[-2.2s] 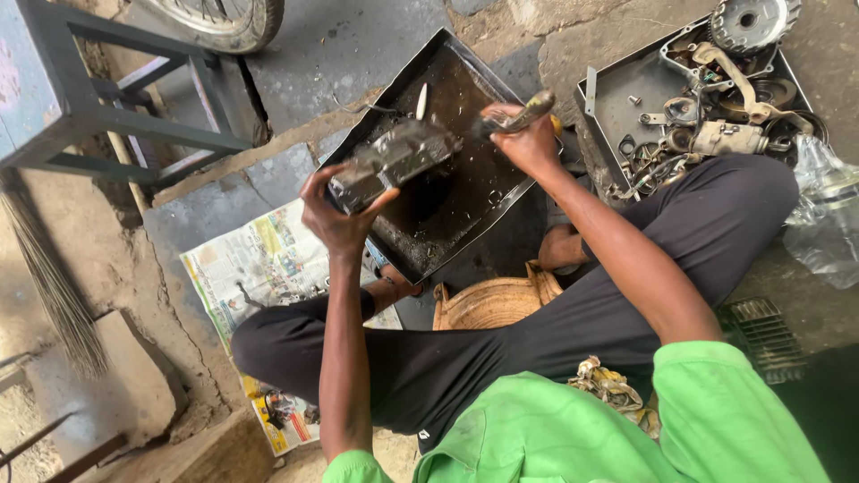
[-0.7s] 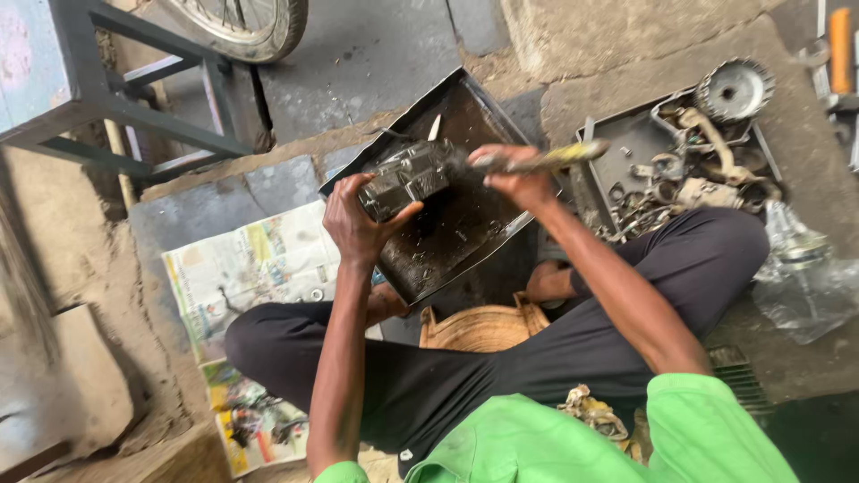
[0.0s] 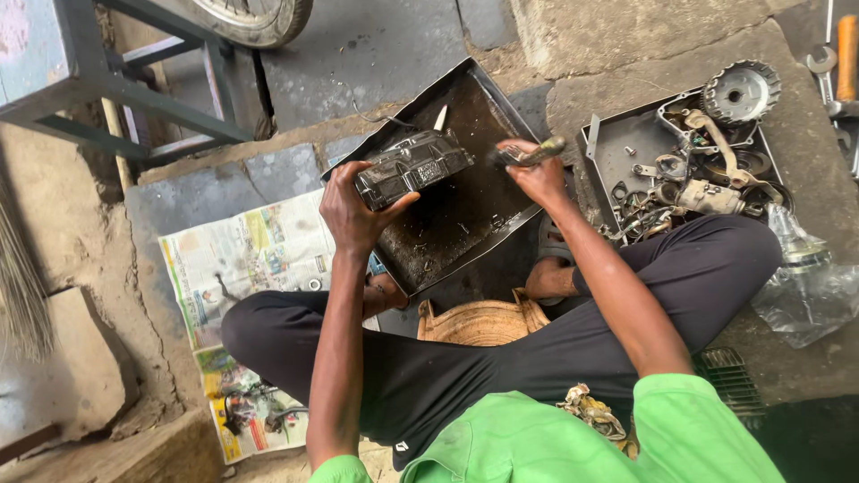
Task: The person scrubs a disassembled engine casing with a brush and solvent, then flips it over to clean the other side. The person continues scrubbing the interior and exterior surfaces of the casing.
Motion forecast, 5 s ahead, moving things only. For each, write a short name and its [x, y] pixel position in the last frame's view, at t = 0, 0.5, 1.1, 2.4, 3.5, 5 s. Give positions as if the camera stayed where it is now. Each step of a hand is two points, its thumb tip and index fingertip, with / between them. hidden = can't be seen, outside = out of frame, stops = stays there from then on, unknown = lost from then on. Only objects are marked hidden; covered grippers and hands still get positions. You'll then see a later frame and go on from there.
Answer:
dark metal engine casing: [411, 168] [418, 172] [417, 178] [416, 164] [413, 158] [390, 160]
long-handled cleaning brush: [526, 153] [534, 127] [530, 111] [524, 129] [509, 142] [525, 140]
left hand: [415, 194]/[361, 164] [432, 201]/[381, 164] [433, 208]/[386, 172] [420, 189]/[367, 153] [427, 183]/[372, 145] [383, 183]/[327, 148]
right hand: [508, 166]/[499, 146] [475, 152]/[468, 132] [484, 154]/[476, 142] [505, 150]/[492, 137] [459, 159]/[441, 150] [479, 148]/[482, 131]

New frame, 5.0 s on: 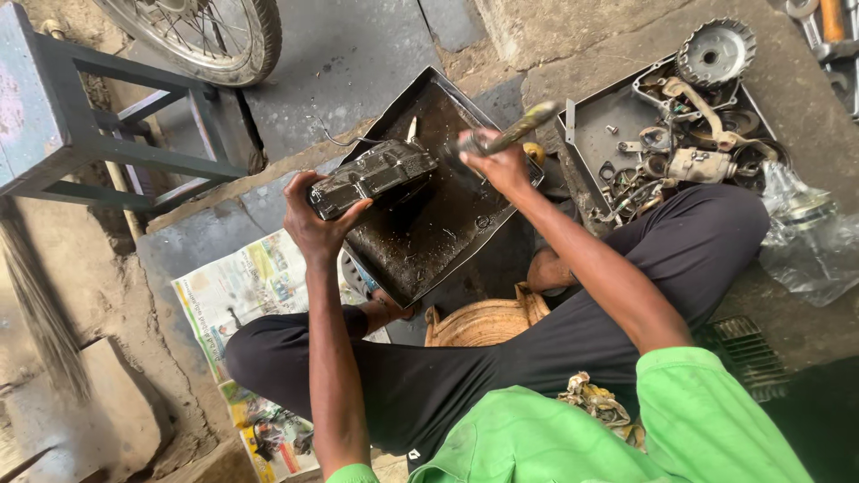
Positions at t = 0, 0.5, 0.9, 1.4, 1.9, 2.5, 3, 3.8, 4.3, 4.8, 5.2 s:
dark metal engine casing: [374, 177] [374, 177] [376, 175] [394, 176] [392, 170] [454, 187] [439, 157] [438, 142] [429, 188] [434, 183] [455, 182]
long-handled cleaning brush: [507, 136] [472, 172] [492, 157] [503, 143] [499, 123] [499, 158] [496, 126] [510, 120] [511, 119] [461, 132] [478, 161]
left hand: [371, 200]/[312, 174] [387, 199]/[326, 182] [389, 186]/[328, 177] [393, 190]/[345, 171] [392, 190]/[347, 155] [468, 141]/[482, 109] [431, 126]/[430, 73] [458, 206]/[453, 211] [390, 178]/[400, 174] [390, 151]/[415, 147] [400, 133]/[439, 138]
right hand: [463, 151]/[463, 134] [434, 168]/[435, 147] [444, 154]/[449, 130] [479, 133]/[476, 140] [479, 141]/[473, 129] [502, 188]/[474, 133] [480, 155]/[459, 108] [489, 145]/[468, 103] [491, 138]/[468, 107] [415, 156]/[391, 135] [440, 159]/[419, 141]

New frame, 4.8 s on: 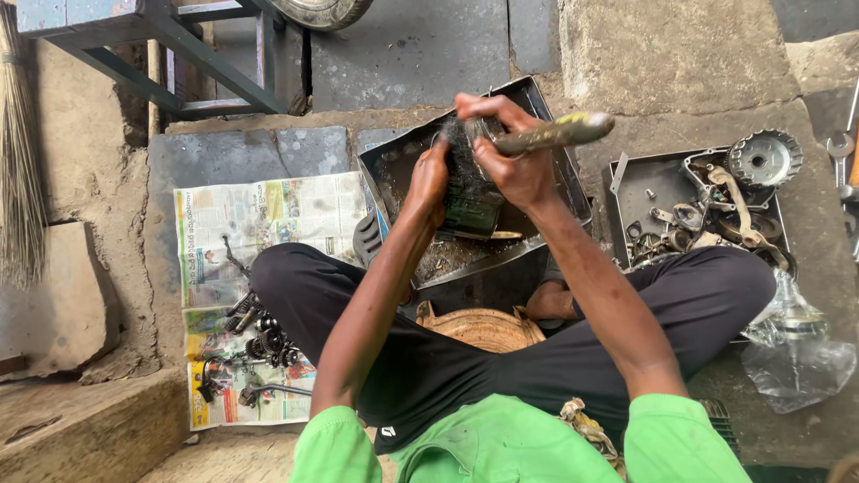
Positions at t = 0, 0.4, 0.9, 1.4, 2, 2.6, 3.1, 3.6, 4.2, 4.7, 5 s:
dark metal engine casing: [468, 181] [489, 187] [497, 185] [493, 184] [488, 182] [479, 165] [488, 159] [481, 168] [463, 152] [450, 162] [443, 160]
long-handled cleaning brush: [534, 137] [532, 171] [543, 131] [577, 185] [520, 150] [578, 196] [583, 161] [545, 143] [576, 174] [511, 200] [524, 232]
left hand: [440, 136]/[462, 142] [456, 122]/[488, 141] [462, 135]/[485, 137] [464, 130]/[487, 153] [452, 128]/[489, 148] [451, 124]/[463, 129] [443, 121]/[468, 115] [425, 118]/[462, 117] [403, 108]/[432, 107] [409, 134]/[432, 135] [387, 148]/[403, 140]
right hand: [481, 144]/[468, 115] [496, 158]/[484, 133] [482, 134]/[480, 108] [513, 168]/[515, 145] [475, 143]/[473, 122] [552, 177]/[539, 166] [526, 149]/[533, 124] [487, 157]/[483, 136] [505, 153]/[508, 134] [472, 187]/[484, 164] [482, 207]/[491, 188]

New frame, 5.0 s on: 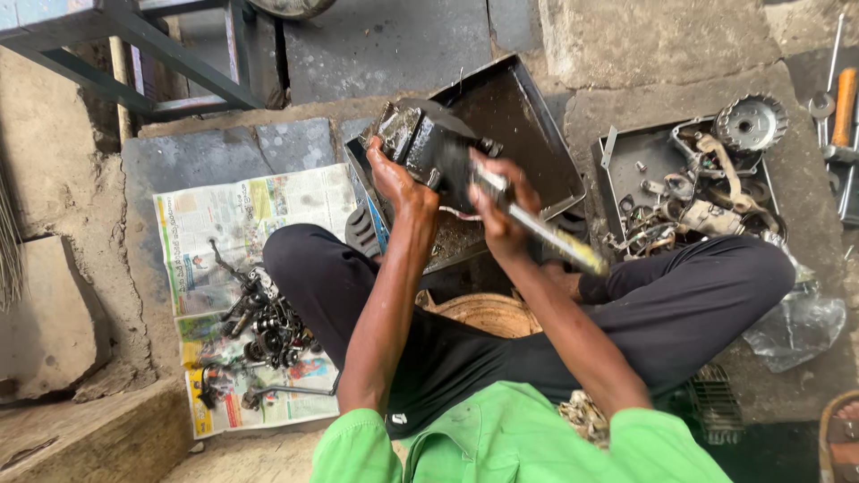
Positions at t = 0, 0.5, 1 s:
dark metal engine casing: [432, 148] [440, 148] [453, 144]
long-handled cleaning brush: [521, 215] [512, 236] [512, 256]
left hand: [375, 138]/[390, 130] [379, 142]/[397, 133] [393, 139]/[409, 127]
right hand: [477, 192]/[485, 172] [476, 195]/[479, 180] [486, 227]/[473, 211]

